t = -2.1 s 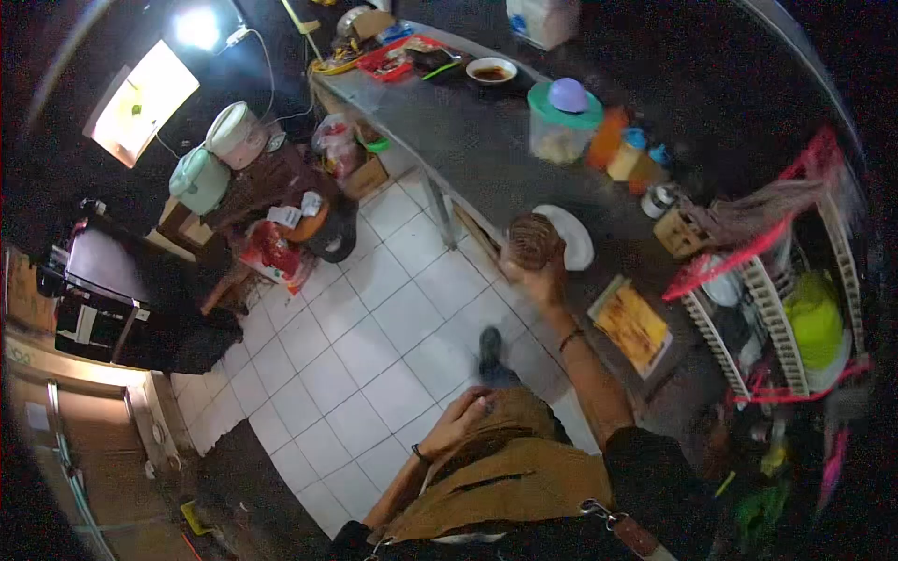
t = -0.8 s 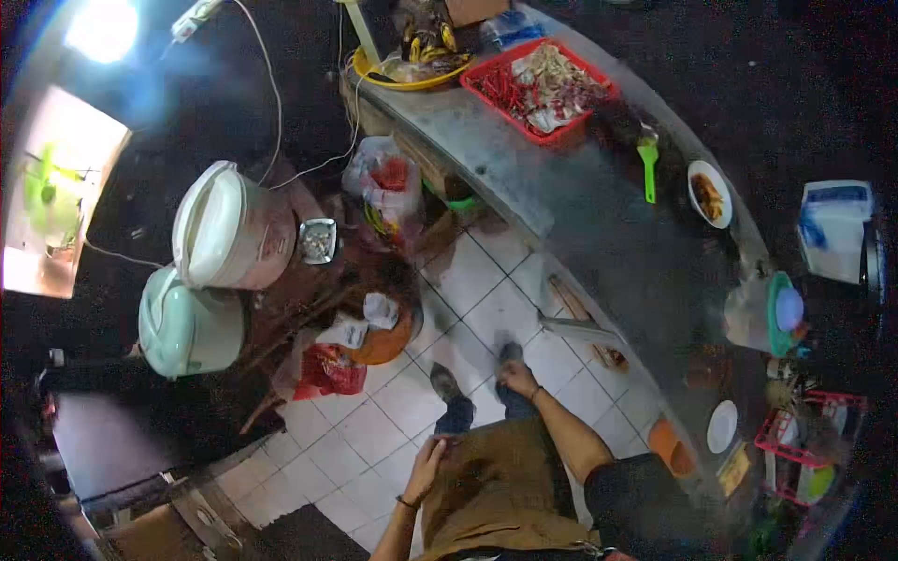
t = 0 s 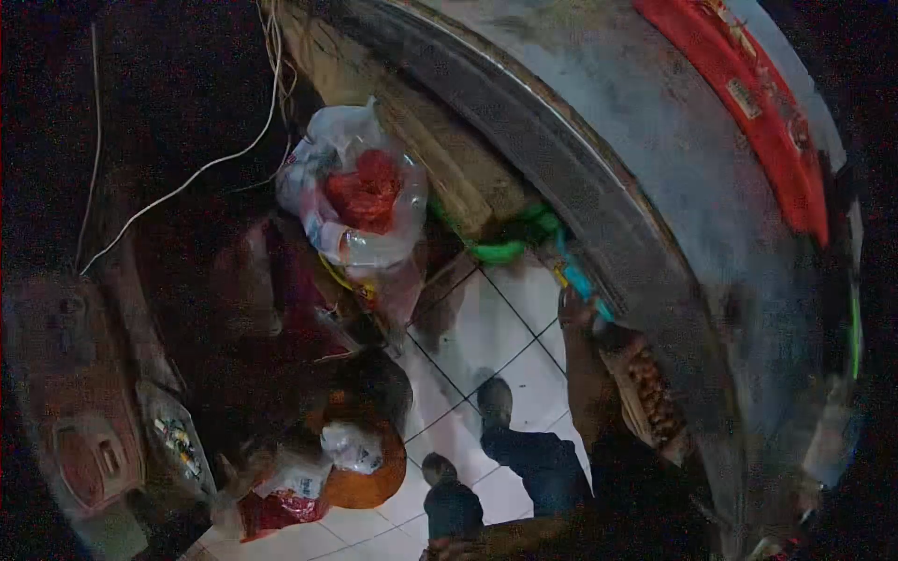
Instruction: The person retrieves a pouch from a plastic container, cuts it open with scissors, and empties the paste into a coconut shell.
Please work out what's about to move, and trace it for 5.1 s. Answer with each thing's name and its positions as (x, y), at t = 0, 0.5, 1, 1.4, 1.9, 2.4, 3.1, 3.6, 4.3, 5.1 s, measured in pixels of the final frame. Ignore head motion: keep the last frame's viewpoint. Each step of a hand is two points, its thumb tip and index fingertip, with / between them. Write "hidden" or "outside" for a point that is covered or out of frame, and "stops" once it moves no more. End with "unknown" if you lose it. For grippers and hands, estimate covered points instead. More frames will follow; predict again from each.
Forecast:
teal plastic lid: (579, 285) (579, 285) (579, 285) (579, 285) (579, 285) (579, 285) (586, 324) (580, 348) (560, 481) hidden
clear plastic storage box: hidden hidden hidden hidden hidden hidden (564, 330) (571, 321) (526, 415) (517, 405)
gray plastic basket: hidden (613, 278) (604, 313) (598, 322) (612, 352) (635, 376) (649, 374) (661, 372) stops
left hand: (428, 549)/(451, 535) (416, 556)/(442, 545) outside outside outside outside outside outside outside outside
right hand: (595, 287)/(582, 279) (596, 302)/(583, 292) (566, 348)/(558, 345) (636, 408)/(614, 393) (638, 407)/(627, 393) (662, 401)/(657, 390) (580, 358)/(567, 352) (563, 368)/(553, 360) (530, 476)/(521, 464) (597, 532)/(591, 533)

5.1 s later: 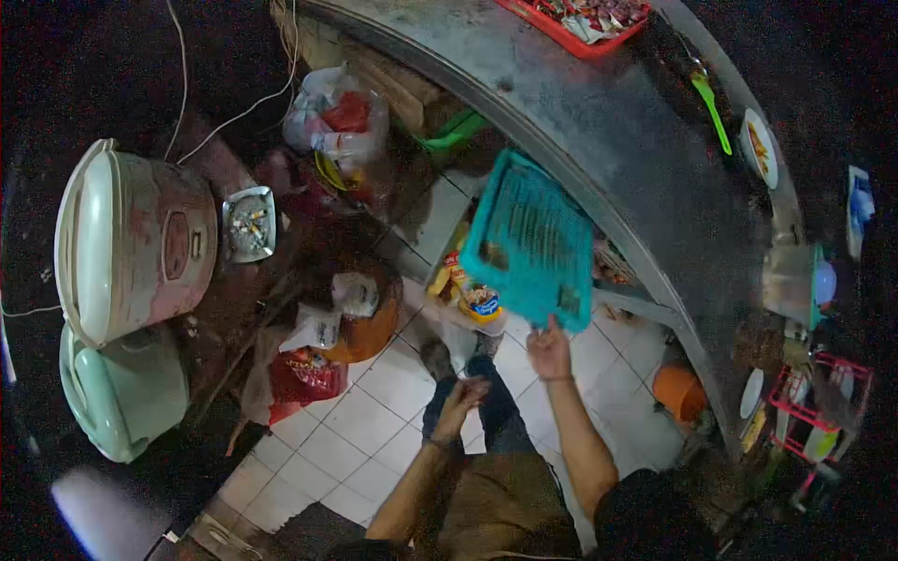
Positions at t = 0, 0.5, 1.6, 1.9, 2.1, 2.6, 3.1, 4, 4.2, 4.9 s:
teal plastic lid: (530, 241) (501, 290) (467, 319) (478, 320) (485, 331) (480, 331) (481, 335) (515, 335) (508, 322) (516, 324)
yellow mayonnaise pouch: (474, 290) (474, 290) (474, 290) (473, 286) (473, 281) (479, 274) (470, 265) (449, 276) stops
white and brown sauce pouch: hidden hidden (487, 239) (487, 239) (487, 239) (487, 239) (487, 239) (487, 239) (487, 239) (495, 274)
left hand: (476, 388)/(479, 380) (478, 373)/(475, 368) (458, 412)/(454, 401) (469, 411)/(472, 392) (473, 426)/(480, 403) (479, 427)/(484, 398) (473, 423)/(487, 398) (484, 430)/(500, 401) (504, 419)/(504, 394) (511, 421)/(514, 396)
right hand: (552, 320)/(547, 321) (524, 418)/(528, 419) (485, 257)/(480, 230) (471, 280)/(465, 270) (457, 300)/(450, 292) (476, 293)/(472, 289) (492, 301)/(485, 299) (511, 229)/(509, 209) (506, 226)/(505, 215) (494, 282)/(499, 280)

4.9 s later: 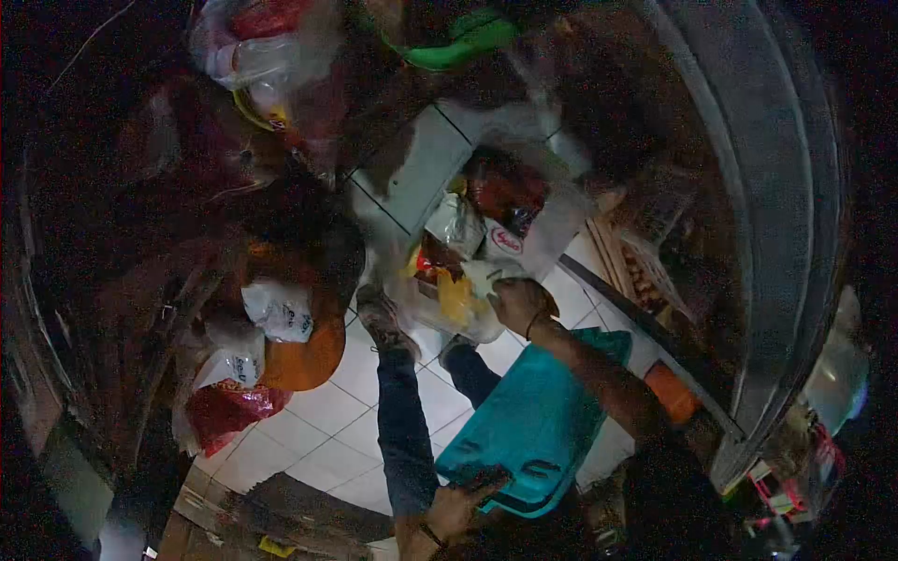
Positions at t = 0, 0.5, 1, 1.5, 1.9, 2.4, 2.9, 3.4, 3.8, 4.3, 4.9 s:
teal plastic lid: (530, 424) (528, 421) (517, 408) (508, 398) (511, 396) (458, 399) (437, 397) (461, 335) (484, 233) (490, 233) (498, 230)
white and brown sauce pouch: (498, 280) (467, 290) (461, 299) (461, 299) (461, 299) (461, 299) hidden hidden hidden hidden hidden
clear pouch of brown paste: (516, 210) (516, 210) (516, 210) (511, 205) (510, 203) (528, 216) (542, 231) (649, 315) (561, 365) (543, 318) hidden
left hand: (496, 509)/(504, 478) (496, 504)/(507, 474) (467, 480)/(488, 472) (466, 472)/(478, 458) (462, 474)/(470, 457) (428, 512)/(410, 492) (403, 509)/(397, 497) (384, 427)/(382, 407) (439, 329)/(432, 314) (447, 312)/(404, 296) (424, 261)/(407, 231)
right hand: (495, 296)/(502, 291) (487, 295)/(488, 287) (537, 202)/(541, 193) (530, 198)/(539, 182) (546, 195)/(544, 191) (568, 224)/(565, 227) (589, 216)/(583, 207) (617, 311)/(621, 313) (570, 342)/(580, 346) (537, 277)/(545, 285) (522, 280)/(548, 264)

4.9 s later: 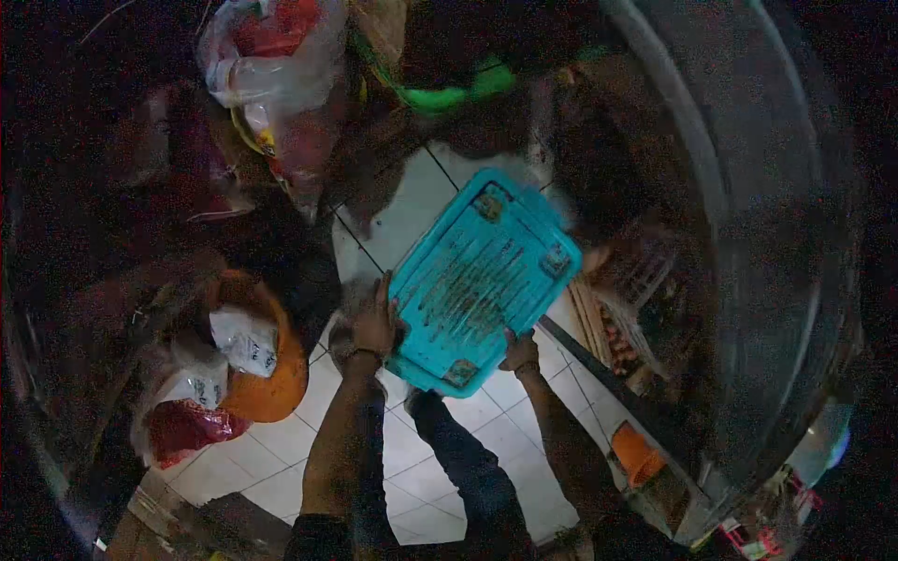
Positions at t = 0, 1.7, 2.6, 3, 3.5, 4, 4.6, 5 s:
clear pouch of brown paste: hidden (504, 473) outside hidden hidden outside outside outside
left hand: (399, 308)/(384, 275) (485, 470)/(501, 462) unknown
right hand: (498, 335)/(526, 320) (549, 494)/(544, 493) unknown

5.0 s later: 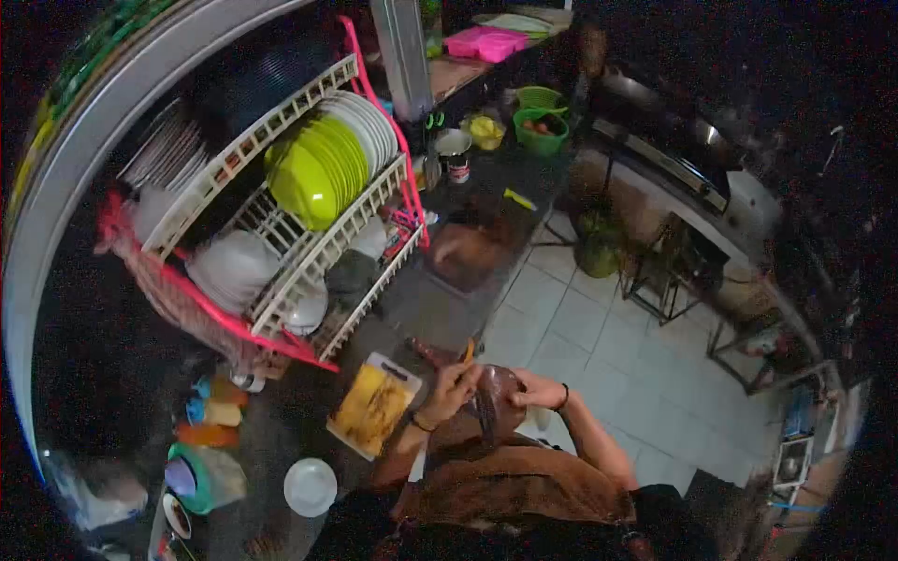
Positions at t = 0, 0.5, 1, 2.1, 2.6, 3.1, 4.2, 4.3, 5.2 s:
clear pouch of brown paste: (498, 400) (473, 302) (468, 231) (463, 236) (470, 244) (468, 244) (480, 242) stops
left hand: (475, 370)/(482, 371) (452, 280)/(451, 287) (462, 229)/(463, 241) (453, 233)/(449, 225) (455, 235)/(454, 236) (457, 237)/(458, 238) (475, 237)/(469, 235) stops
right hand: (510, 397)/(492, 372) (474, 294)/(467, 290) (477, 235)/(468, 219) (464, 227)/(461, 222) (471, 240)/(472, 235) (470, 234)/(471, 233) (486, 242)/(486, 237) (486, 245)/(486, 241) (486, 251)/(473, 242)

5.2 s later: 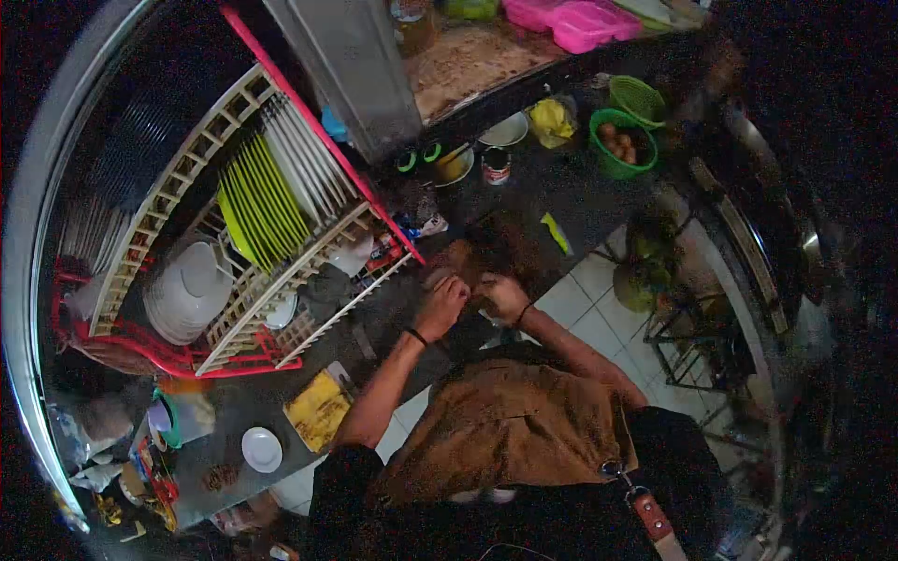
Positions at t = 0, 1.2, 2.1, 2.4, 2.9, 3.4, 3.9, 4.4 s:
clear pouch of brown paste: (470, 295) (471, 300) (465, 296) (463, 298) (465, 304) (458, 300) stops
left hand: (465, 296)/(465, 289) (461, 301)/(458, 295) (441, 300)/(437, 296) (435, 302)/(429, 300) (459, 300)/(455, 294) (435, 296)/(430, 292) (443, 300)/(434, 299) (433, 311)/(428, 309)
right hand: (481, 305)/(468, 290) (480, 301)/(473, 287) (492, 305)/(490, 297) (493, 300)/(496, 298) (481, 311)/(482, 302) (486, 303)/(484, 294) (462, 300)/(444, 282) (478, 281)/(470, 274)

